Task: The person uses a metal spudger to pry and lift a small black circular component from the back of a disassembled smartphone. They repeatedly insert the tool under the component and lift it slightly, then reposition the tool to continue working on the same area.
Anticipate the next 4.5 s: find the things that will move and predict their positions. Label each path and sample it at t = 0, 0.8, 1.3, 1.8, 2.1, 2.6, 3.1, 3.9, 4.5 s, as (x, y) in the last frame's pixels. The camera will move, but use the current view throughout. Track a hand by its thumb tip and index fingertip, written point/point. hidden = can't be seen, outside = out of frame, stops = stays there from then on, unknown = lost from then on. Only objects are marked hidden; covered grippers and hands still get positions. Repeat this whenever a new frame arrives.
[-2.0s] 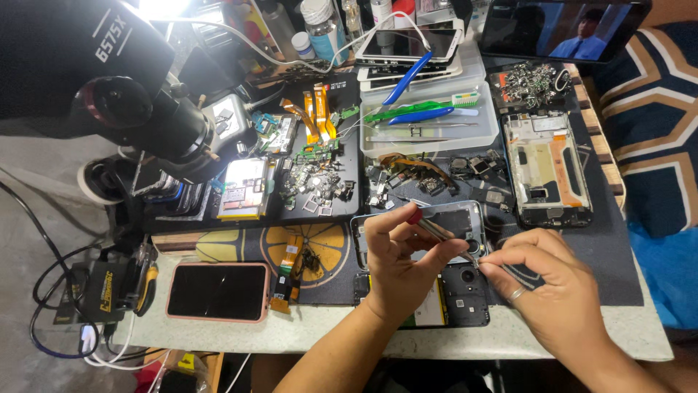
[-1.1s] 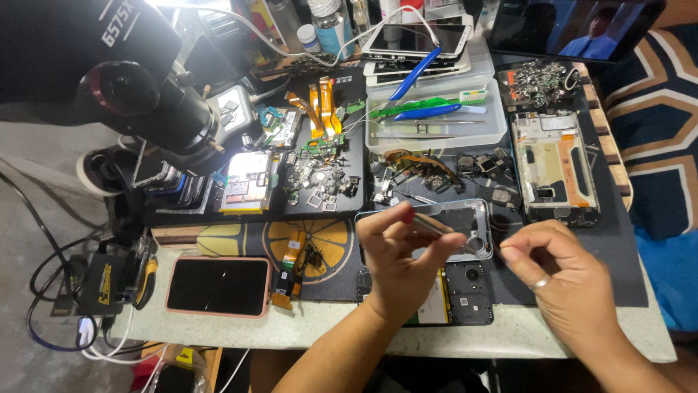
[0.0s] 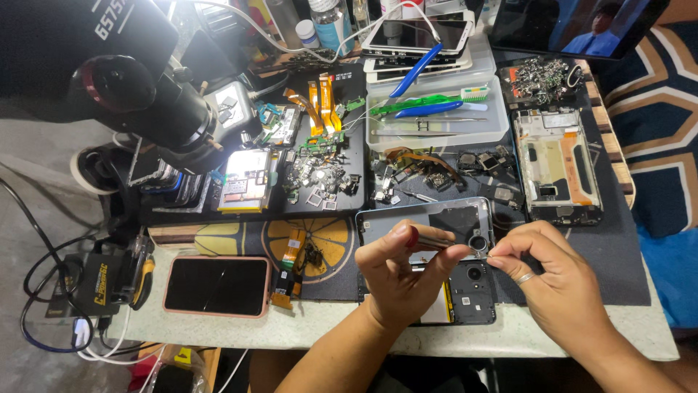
metal screwdriver with red cap: (437, 243) (436, 242) (437, 245) (439, 250) (441, 249) (443, 248) (446, 246) (455, 256) (459, 258)
left hand: (459, 253)/(404, 232) (456, 251)/(402, 231) (460, 252)/(403, 235) (462, 257)/(401, 243) (463, 258)/(406, 242) (464, 256)/(409, 242) (463, 255)/(418, 236) (458, 262)/(449, 238) (459, 262)/(454, 242)
right hand: (493, 261)/(497, 257) (494, 261)/(498, 257) (493, 261)/(498, 255) (495, 260)/(498, 254) (494, 261)/(497, 256) (494, 260)/(498, 256) (494, 261)/(496, 256) (466, 303)/(466, 264) (465, 304)/(468, 263)

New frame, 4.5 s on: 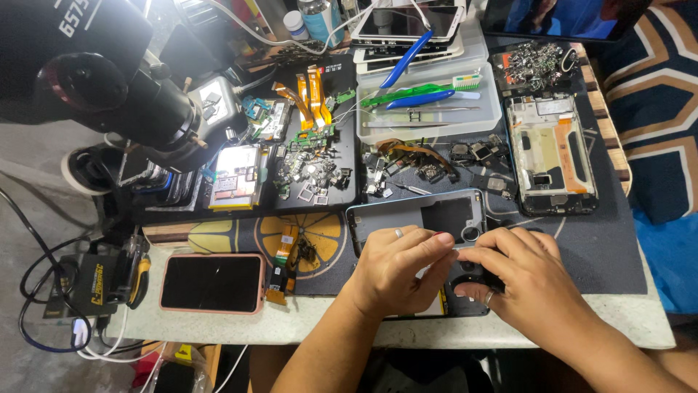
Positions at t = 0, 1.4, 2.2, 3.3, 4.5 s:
metal screwdriver with red cap: (450, 249) hidden hidden (454, 255) (417, 222)
left hand: (452, 253)/(444, 234) (461, 258)/(459, 240) (459, 272)/(460, 251) (454, 260)/(458, 249) (424, 226)/(384, 194)

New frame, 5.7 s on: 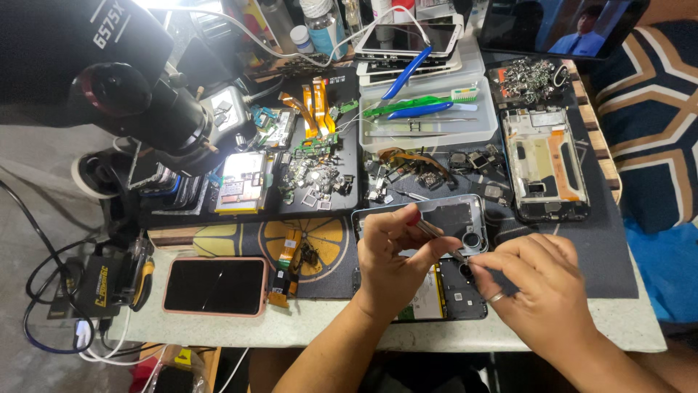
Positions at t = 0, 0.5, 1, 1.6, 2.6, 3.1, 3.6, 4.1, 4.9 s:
metal screwdriver with red cap: (437, 236) (419, 231) (418, 235) (419, 250) (420, 247) (425, 239) (427, 240) (449, 250) (455, 249)
left hand: (450, 241)/(414, 212) (423, 236)/(374, 213) (423, 243)/(374, 220) (431, 258)/(375, 243) (434, 257)/(379, 240) (441, 260)/(385, 233) (437, 252)/(387, 231) (452, 260)/(438, 236) (462, 262)/(459, 240)
right hand: (475, 271)/(479, 260) (490, 254)/(484, 254) (491, 254)/(481, 254) (494, 252)/(482, 252) (494, 255)/(481, 253) (497, 249)/(483, 251) (496, 249)/(479, 249) (467, 292)/(474, 260) (461, 294)/(467, 253)

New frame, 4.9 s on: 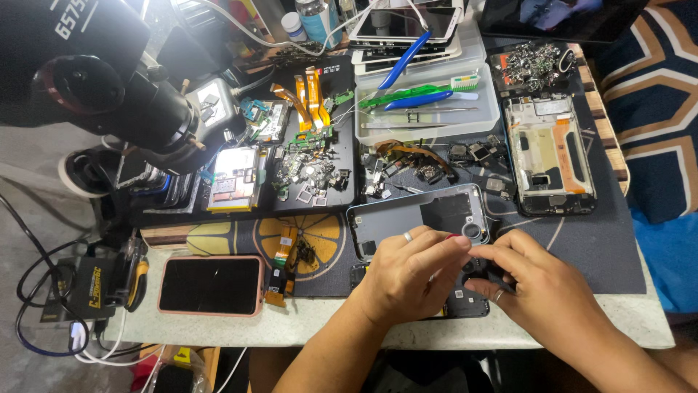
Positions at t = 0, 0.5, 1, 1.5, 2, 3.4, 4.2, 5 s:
metal screwdriver with red cap: (456, 245) (460, 247) (468, 240) hidden hidden hidden (473, 251) (423, 229)
left hand: (463, 257)/(460, 236) (458, 262)/(470, 242) (465, 260)/(470, 236) (471, 250)/(472, 229) (472, 274)/(469, 247) (485, 264)/(493, 246) (468, 268)/(486, 248) (429, 230)/(386, 204)
right hand: (463, 288)/(469, 245) (463, 288)/(468, 246) (465, 285)/(469, 251) (465, 286)/(467, 252) (466, 279)/(481, 259) (468, 287)/(475, 252) (467, 286)/(474, 255) (464, 287)/(467, 256)

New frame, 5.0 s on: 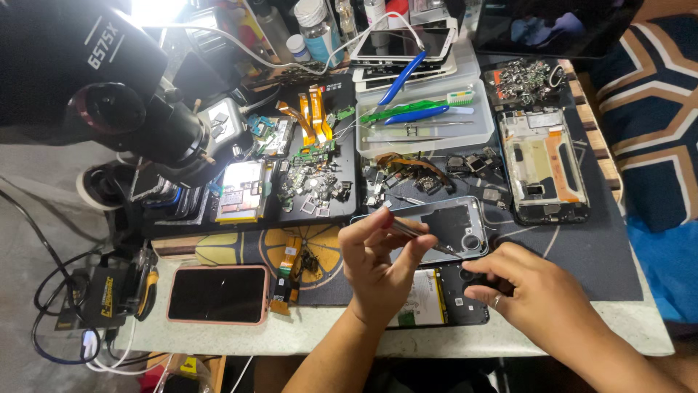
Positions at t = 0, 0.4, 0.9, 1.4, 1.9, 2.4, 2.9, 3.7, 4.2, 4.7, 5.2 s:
metal screwdriver with red cap: (420, 236) (428, 235) (438, 242) (438, 241) (431, 236) (414, 249) (418, 250) (424, 254) (425, 251) (422, 249) (427, 241)
left hand: (426, 238)/(384, 212) (435, 237)/(393, 207) (446, 248)/(411, 216) (444, 247)/(406, 215) (440, 243)/(399, 215) (423, 257)/(369, 231) (430, 261)/(378, 236) (438, 264)/(385, 241) (436, 258)/(385, 236) (434, 256)/(380, 234) (444, 253)/(391, 226)
right hand: (461, 293)/(465, 264) (475, 280)/(473, 253) (480, 273)/(478, 261) (480, 272)/(483, 261) (504, 266)/(510, 260) (498, 269)/(507, 238) (493, 272)/(503, 234) (492, 272)/(514, 242) (494, 270)/(510, 237) (493, 266)/(509, 236) (498, 261)/(517, 231)

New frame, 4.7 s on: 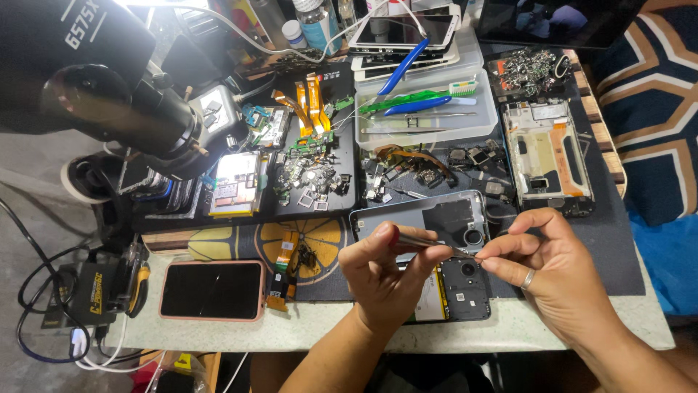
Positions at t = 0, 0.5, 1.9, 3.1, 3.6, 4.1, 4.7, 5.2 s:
metal screwdriver with red cap: (425, 245) (431, 235) (478, 267) (496, 275) (494, 265) (497, 273) (501, 268) hidden
left hand: (437, 251)/(383, 229) (448, 248)/(395, 220) (481, 278)/(476, 256) (489, 285)/(508, 270) (489, 275)/(513, 257) (503, 281)/(513, 261) (501, 294)/(504, 268) (498, 283)/(522, 270)
right hand: (495, 261)/(512, 230) (500, 255)/(520, 225) (508, 323)/(488, 287) (511, 323)/(491, 292) (511, 320)/(487, 286) (516, 326)/(505, 305) (520, 332)/(497, 294) (509, 327)/(500, 299)

